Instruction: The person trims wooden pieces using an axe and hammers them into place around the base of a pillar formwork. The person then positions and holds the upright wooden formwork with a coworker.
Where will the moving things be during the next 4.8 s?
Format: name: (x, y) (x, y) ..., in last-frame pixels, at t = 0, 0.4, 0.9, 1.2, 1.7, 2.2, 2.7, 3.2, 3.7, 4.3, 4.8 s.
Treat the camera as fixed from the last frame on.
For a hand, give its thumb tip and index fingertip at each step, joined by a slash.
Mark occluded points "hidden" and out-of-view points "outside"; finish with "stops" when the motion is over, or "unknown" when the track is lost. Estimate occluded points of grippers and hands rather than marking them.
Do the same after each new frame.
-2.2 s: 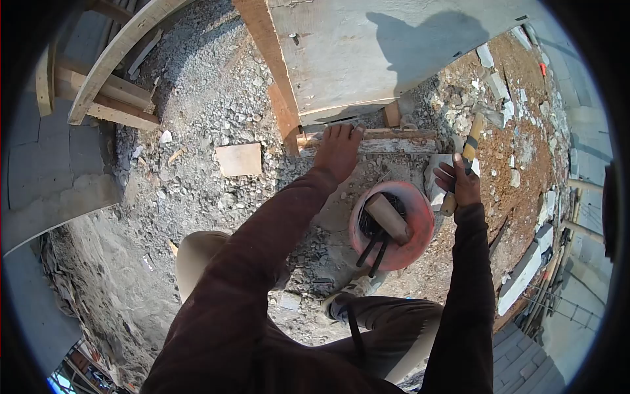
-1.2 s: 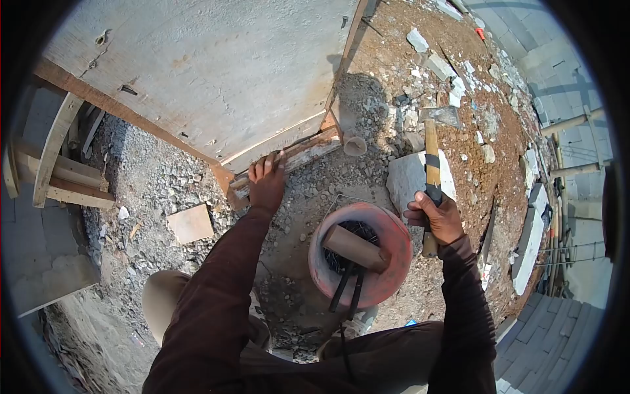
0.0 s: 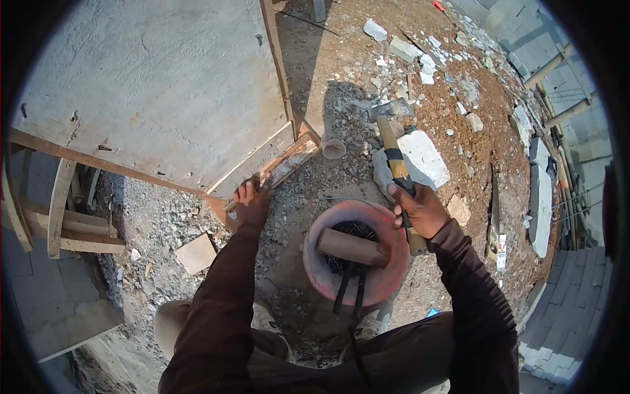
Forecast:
axe with taped wooden handle: (397, 165) (403, 175) (411, 172) (432, 169) (413, 279) (413, 285) (414, 290) (413, 284) (410, 283) (513, 235) (521, 228)
long cement-stained wooden piece: (278, 171) (286, 167) (287, 170) (289, 193) (293, 196) (299, 210) (321, 231) (320, 249) (386, 210) (374, 210) (372, 209)
pink plastic bucket: (356, 253) (356, 253) (356, 253) (356, 253) (356, 253) (362, 255) (477, 247) (497, 256) stops
short wooden block: (352, 247) (352, 247) (352, 247) (352, 247) (352, 247) (352, 247) (477, 241) (510, 253) stops
left hand: (268, 194)/(267, 174) (264, 197)/(273, 175) (265, 191)/(263, 173) (266, 205)/(276, 195) (261, 201)/(278, 201) (270, 219)/(287, 217) (303, 233)/(311, 232) (304, 250)/(307, 265) (365, 197)/(361, 218) (344, 247)/(330, 226) (340, 244)/(327, 225)
right hand: (389, 187)/(393, 200) (388, 188)/(394, 217) (401, 193)/(403, 211) (424, 197)/(424, 200) (412, 303)/(417, 301) (395, 265)/(388, 252) (478, 280)/(475, 272) (404, 303)/(416, 293) (399, 301)/(397, 297) (497, 247)/(488, 238) (499, 241)/(494, 235)

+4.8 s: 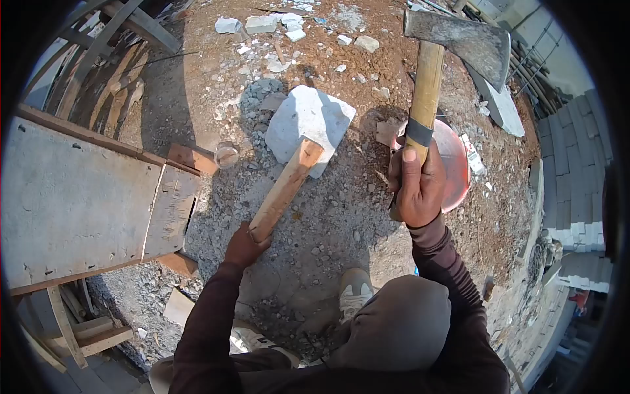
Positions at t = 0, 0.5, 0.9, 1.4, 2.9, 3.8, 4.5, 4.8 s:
axe with taped wooden handle: (422, 113) (416, 113) (323, 150) (358, 160) (354, 154) (369, 191) (372, 193) (356, 173)
long cement-stained wooden piece: (285, 191) (286, 189) (282, 191) (285, 190) (321, 190) (297, 202) (287, 189) (297, 189)
left hand: (270, 241)/(251, 230) (271, 238)/(251, 227) (269, 239)/(248, 226) (272, 241)/(250, 228) (309, 259)/(302, 232) (307, 241)/(281, 223) (285, 228)/(268, 215) (288, 203)/(282, 211)
right hand: (408, 149)/(400, 147) (394, 159)/(399, 157) (344, 182)/(356, 176) (362, 195)/(372, 186) (329, 189)/(338, 184) (368, 223)/(373, 218) (363, 222)/(368, 222) (362, 192)/(360, 203)

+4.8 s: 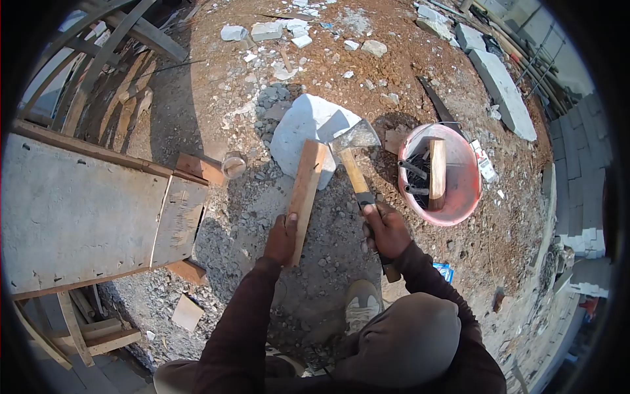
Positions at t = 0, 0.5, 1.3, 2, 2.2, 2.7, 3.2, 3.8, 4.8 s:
axe with taped wooden handle: (360, 187) (342, 190) (365, 152) (410, 171) (349, 175) (344, 167) (358, 179) (305, 188) (226, 186)
long cement-stained wooden piece: (303, 200) (295, 201) (303, 187) (302, 188) (299, 190) (297, 194) (273, 200) (231, 234) (215, 244)
left hand: (294, 215)/(289, 223) (284, 216)/(283, 225) (289, 198)/(285, 208) (287, 201)/(283, 213) (285, 208)/(283, 221) (287, 199)/(282, 214) (270, 223)/(258, 223) (220, 249)/(224, 258) (222, 270)/(226, 258)
right hand: (368, 207)/(366, 217) (359, 216)/(365, 222) (367, 175)/(364, 182) (368, 195)/(369, 192) (357, 208)/(365, 205) (355, 198)/(365, 189) (359, 207)/(362, 211) (295, 220)/(307, 219) (209, 190)/(227, 194)

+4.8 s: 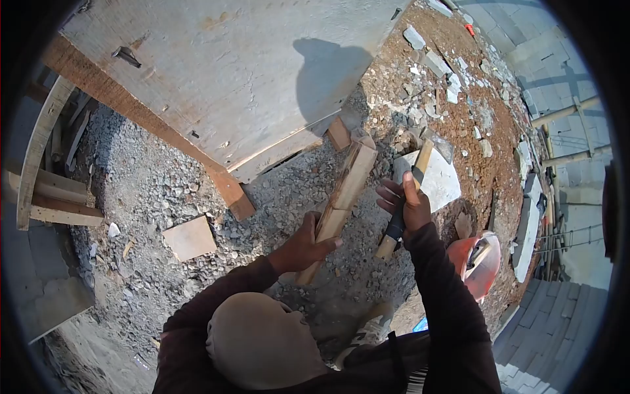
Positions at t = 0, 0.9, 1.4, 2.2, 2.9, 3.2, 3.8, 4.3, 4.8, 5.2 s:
axe with taped wooden handle: (413, 182) (396, 199) (415, 187) (381, 199) (350, 226) (322, 255) (311, 243) (334, 264) stops
long cement-stained wooden piece: (338, 209) (320, 230) (292, 170) (292, 165) (308, 156) (304, 161) (306, 162) (310, 164) (310, 160) (307, 156)
left hand: (338, 242)/(330, 227) (335, 256)/(332, 220) (303, 172)/(306, 153) (308, 169)/(320, 153) (302, 175)/(318, 161) (302, 178)/(318, 165) (300, 174)/(316, 165) (300, 177)/(317, 164) (306, 174)/(317, 161) (305, 174)/(315, 160)
right hand: (406, 174)/(392, 181) (377, 230)/(387, 228) (404, 187)/(400, 195) (372, 211)/(376, 218) (350, 226)/(344, 230) (321, 257)/(312, 262) (315, 243)/(305, 245) (389, 290)/(395, 291) (482, 271)/(486, 275) (479, 259)/(491, 263)

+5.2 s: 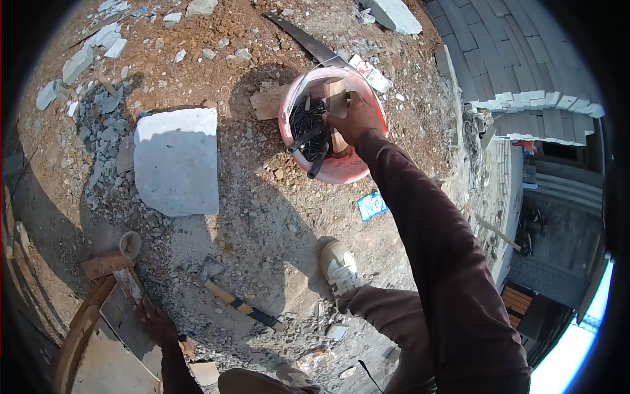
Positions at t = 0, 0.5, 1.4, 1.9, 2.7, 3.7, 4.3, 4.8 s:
axe with taped wooden handle: (239, 304) (239, 304) (239, 304) (239, 304) (237, 303) (195, 356) (194, 357) (202, 330)
long cement-stained wooden piece: (141, 300) (141, 301) (141, 314) (153, 339) (152, 341) (148, 332) (147, 329) (152, 323)
small dark nails: hidden hidden (332, 97) (216, 350) (176, 373) hidden hidden hidden
left hand: (155, 310)/(143, 301) (156, 312)/(143, 301) (158, 318)/(144, 309) (224, 353)/(217, 341) (172, 367)/(168, 364) (176, 359)/(172, 360) (177, 359)/(171, 359) (187, 348)/(171, 356)
right hand: (326, 116)/(349, 93) (293, 110)/(299, 105) (341, 83)/(338, 85) (219, 336)/(222, 334) (244, 313)/(248, 301) (213, 365)/(201, 355) (209, 365)/(202, 354) (218, 346)/(215, 333)

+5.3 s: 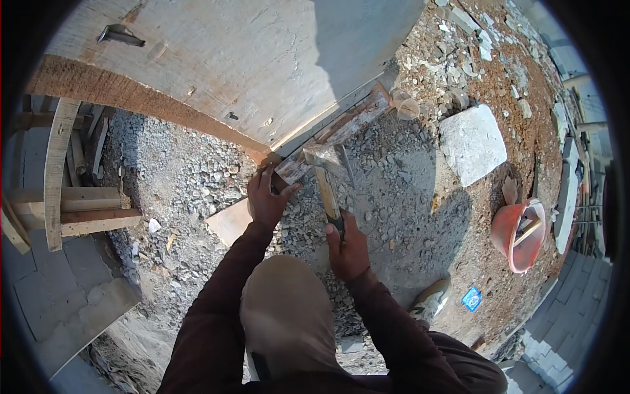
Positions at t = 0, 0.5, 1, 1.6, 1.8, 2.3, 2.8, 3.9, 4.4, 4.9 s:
axe with taped wooden handle: (330, 200) (333, 214) (329, 202) (321, 195) (377, 251) (315, 201) (327, 183) (313, 196) (331, 194) (365, 237)
right hand: (327, 227)/(336, 213) (334, 236)/(341, 223) (323, 226)/(332, 208) (321, 218)/(333, 206) (330, 225)/(341, 214) (319, 221)/(330, 212) (327, 210)/(339, 207) (315, 217)/(328, 214) (330, 217)/(341, 210) (332, 232)/(345, 218)

